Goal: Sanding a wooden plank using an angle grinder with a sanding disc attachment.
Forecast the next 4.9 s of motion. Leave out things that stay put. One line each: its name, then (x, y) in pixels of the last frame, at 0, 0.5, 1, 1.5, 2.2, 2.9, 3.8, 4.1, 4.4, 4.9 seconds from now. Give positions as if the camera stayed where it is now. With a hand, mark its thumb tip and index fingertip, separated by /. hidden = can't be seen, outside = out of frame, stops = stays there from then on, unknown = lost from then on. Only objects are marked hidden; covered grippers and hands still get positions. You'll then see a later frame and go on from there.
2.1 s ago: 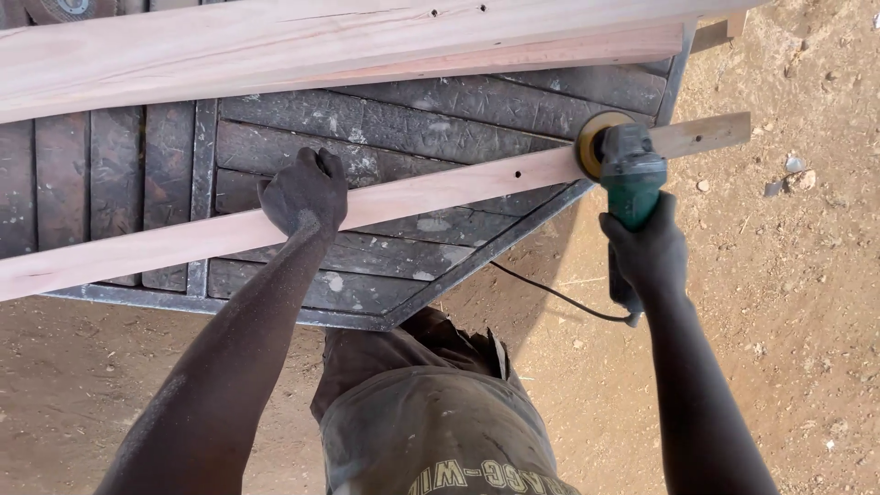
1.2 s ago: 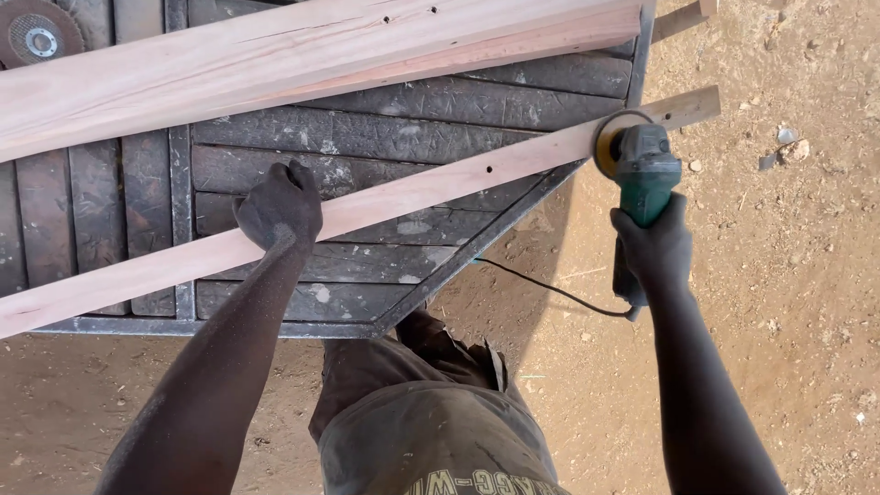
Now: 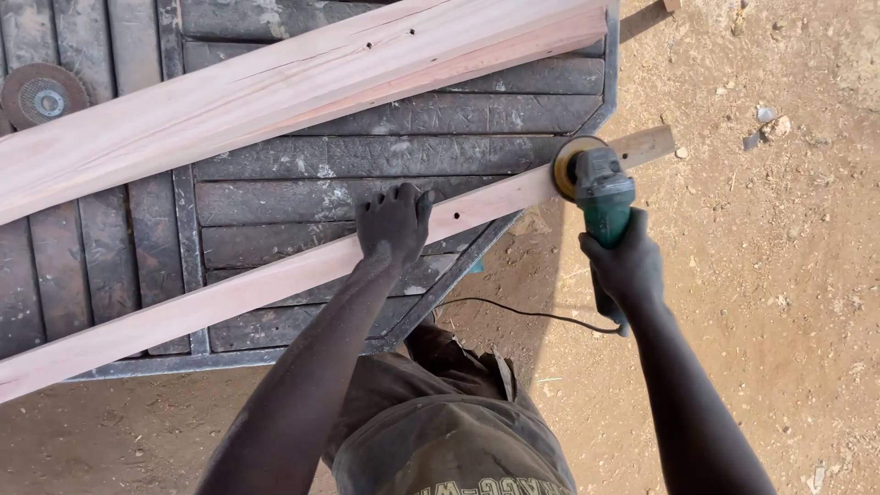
green angle grinder with yellow sanding disc: (605, 216) (698, 189) (600, 216) (675, 182) (740, 186) (675, 193) (726, 174) (617, 222) (662, 207) (683, 201)
long narrow wooden plank with drilled holes: (289, 275) (337, 255) (343, 252) (339, 252) (342, 252) (340, 248) (351, 249) (353, 251) (358, 245) (361, 246)
left hand: (428, 197)/(410, 204) (463, 175)/(452, 184) stops
right hand: (586, 239)/(625, 222) (667, 210)/(708, 202) (599, 250)/(627, 210) (653, 204)/(691, 190) (712, 194)/(749, 201) (653, 213)/(693, 196) (693, 196)/(736, 187) (617, 255)/(646, 218) (645, 225)/(677, 217) (655, 220)/(686, 219)

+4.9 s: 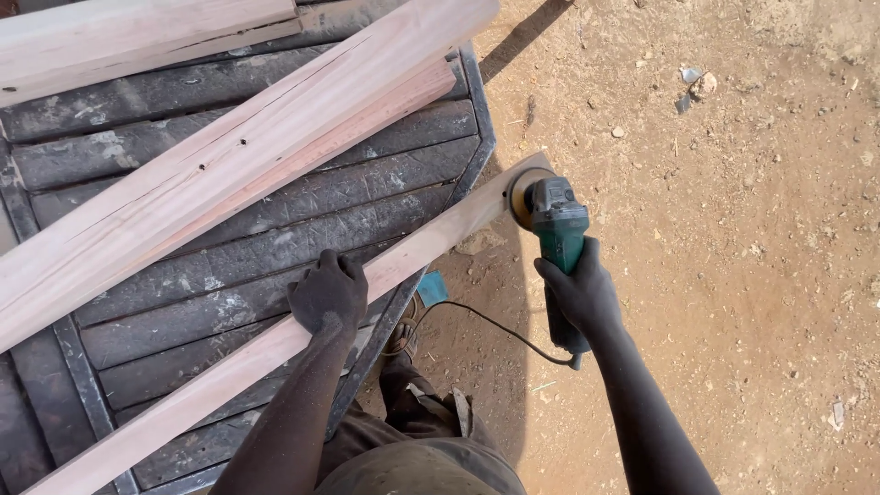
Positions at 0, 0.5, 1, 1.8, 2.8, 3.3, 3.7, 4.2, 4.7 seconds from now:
green angle grinder with yellow sanding disc: (560, 241) (530, 267) (580, 223) (438, 300) (387, 329) (431, 295) (205, 487) (332, 404) outside
long narrow wooden plank with drilled holes: (245, 364) (241, 369) (240, 367) (181, 415) (279, 347) (270, 364) (249, 383) (232, 401) (235, 403)
left hand: (345, 263)/(340, 276) (344, 263)/(338, 276) (343, 265)/(338, 274) (230, 415)/(164, 363) (271, 380)/(251, 345) outside outside outside outside
right hand: (534, 267)/(571, 254) (513, 296)/(549, 271) (551, 249)/(593, 237) (430, 337)/(459, 298) (392, 367)/(414, 321) (406, 328)/(449, 297) outside/(236, 466) (311, 437)/(356, 408) outside

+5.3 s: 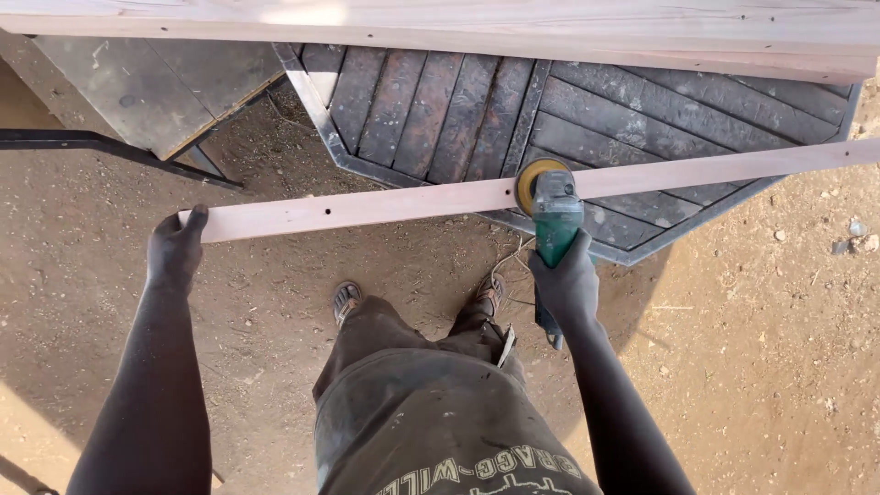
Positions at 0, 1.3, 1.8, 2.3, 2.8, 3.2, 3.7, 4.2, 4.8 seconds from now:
green angle grinder with yellow sanding disc: (555, 231) (223, 259) (413, 241) (429, 257) (413, 214) (291, 218) (444, 210) (277, 205) (201, 206)
long narrow wooden plank with drilled holes: (605, 182) (476, 194) (530, 178) (566, 149) (506, 157) (491, 159) (506, 155) (449, 160) (410, 156)
left hand: (204, 204)/(197, 217) (101, 211)/(201, 210) (205, 192)/(221, 199) (186, 163)/(221, 200) (168, 176)/(211, 179) (147, 175)/(207, 180) (153, 177)/(209, 182) (151, 169)/(214, 180) (157, 170)/(220, 182)
right hand: (534, 253)/(571, 245) (226, 303)/(253, 249) (378, 261)/(430, 252) (388, 270)/(451, 261) (382, 242)/(428, 227) (288, 259)/(319, 218) (416, 241)/(457, 228) (250, 233)/(298, 215) (175, 240)/(225, 216)

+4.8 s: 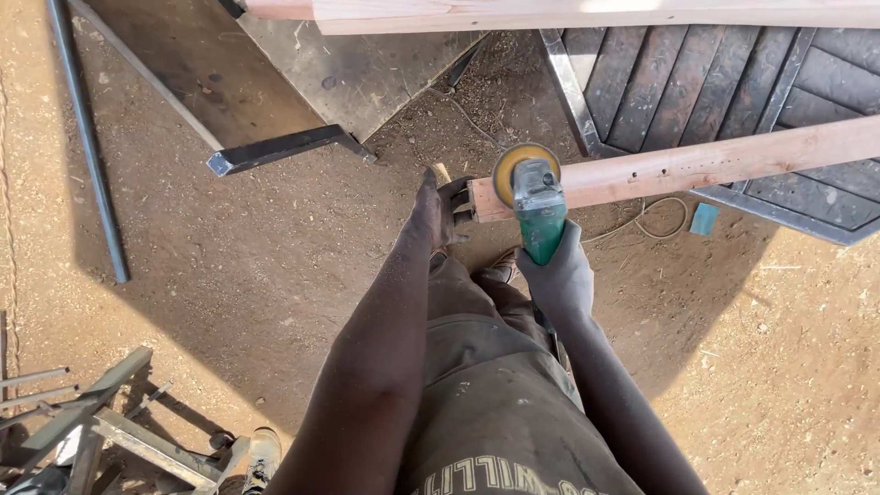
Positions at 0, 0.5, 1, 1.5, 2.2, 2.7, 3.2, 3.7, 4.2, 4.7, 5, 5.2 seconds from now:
green angle grinder with yellow sanding disc: (539, 220) (520, 217) (530, 225) (534, 236) (570, 237) (532, 255) (560, 249) (607, 258) (578, 245) (531, 233) (618, 235) (555, 226)
long narrow wooden plank with drilled holes: (729, 161) (716, 159) (710, 159) (711, 160) (720, 155) (718, 159) (730, 158) (716, 160) (740, 157) (743, 155) (744, 158) (753, 154)
left hand: (422, 172)/(470, 180) (418, 173)/(466, 185) (415, 165)/(469, 183) (413, 160)/(470, 182) (415, 153)/(469, 180) (416, 147)/(468, 182) (414, 149)/(466, 181) (416, 151)/(469, 184) (413, 153)/(466, 185) (418, 150)/(467, 184) (451, 158)/(465, 175) (463, 159)/(467, 176)
right hand: (520, 254)/(560, 228) (507, 250)/(544, 223) (514, 259)/(551, 232) (516, 272)/(553, 242) (548, 269)/(588, 245) (523, 286)/(560, 252) (542, 279)/(582, 254) (576, 282)/(617, 268) (559, 279)/(594, 257) (530, 271)/(561, 233) (589, 263)/(631, 244) (546, 263)/(580, 233)

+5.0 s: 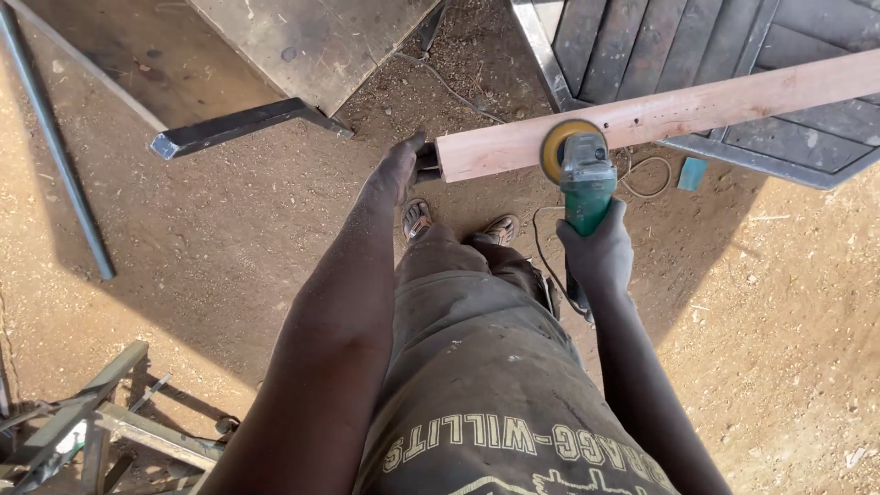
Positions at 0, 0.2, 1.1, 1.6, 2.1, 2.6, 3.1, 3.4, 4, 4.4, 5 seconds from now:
green angle grinder with yellow sanding disc: (586, 195) (522, 190) (676, 148) (516, 161) (682, 159) (566, 180) (641, 179) (568, 200) (764, 168) (693, 153) (820, 138)
long narrow wooden plank with drilled holes: (715, 104) (723, 100) (731, 98) (738, 89) (739, 94) (736, 92) (725, 97) (728, 101) (783, 98) (772, 94) (811, 89)
left hand: (417, 127)/(434, 144) (428, 127)/(436, 145) (443, 131)/(436, 160) (385, 116)/(430, 143) (445, 128)/(436, 146) (441, 124)/(429, 143) (434, 127)/(425, 150) (438, 119)/(423, 142) (441, 125)/(421, 146) (551, 142)/(490, 100) (496, 164)/(490, 108)
right hand: (558, 226)/(599, 203) (514, 229)/(548, 195) (642, 169)/(684, 161) (518, 202)/(546, 164) (641, 181)/(685, 173) (555, 216)/(588, 186) (612, 204)/(650, 193) (557, 231)/(589, 209) (732, 190)/(769, 185) (675, 185)/(711, 166) (781, 159)/(822, 156)

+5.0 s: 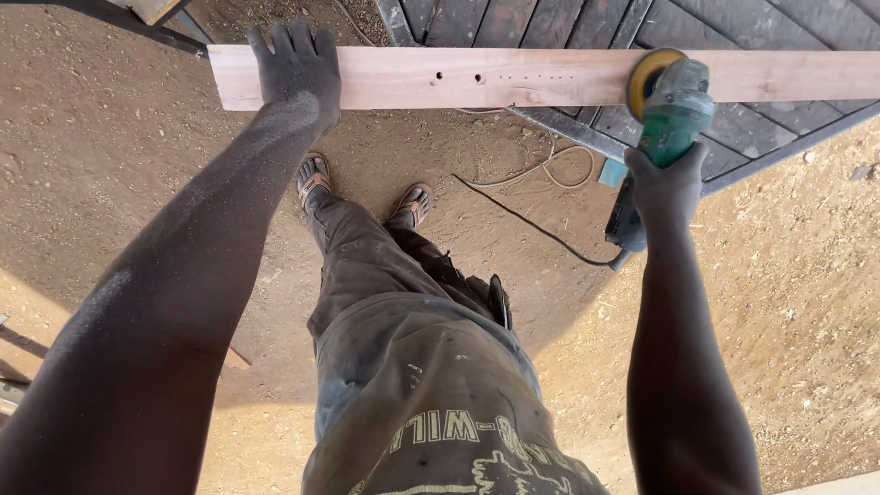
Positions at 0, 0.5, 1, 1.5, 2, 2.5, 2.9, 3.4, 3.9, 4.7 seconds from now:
green angle grinder with yellow sanding disc: (668, 135) (474, 114) (653, 137) (492, 120) (621, 150) (553, 156) (604, 140) (498, 102) (717, 111) (829, 105)
long narrow wooden plank with drilled holes: (674, 77) (668, 79) (653, 85) (655, 84) (686, 81) (701, 83) (697, 77) (708, 72) (757, 71) (733, 81)
left hand: (325, 113)/(314, 38) (328, 109)/(312, 46) (327, 87)/(321, 47) (335, 100)/(322, 42) (325, 91)/(315, 39) (317, 94)/(315, 47) (319, 86)/(317, 47) (348, 114)/(329, 44) (495, 115)/(480, 50) (506, 117)/(490, 49)
right hand: (626, 154)/(670, 157) (467, 159)/(507, 133) (609, 156)/(656, 159) (480, 163)/(520, 137) (584, 172)/(626, 174) (528, 196)/(572, 172) (566, 164)/(610, 159) (486, 155)/(527, 119) (686, 146)/(731, 132) (794, 133)/(831, 126)

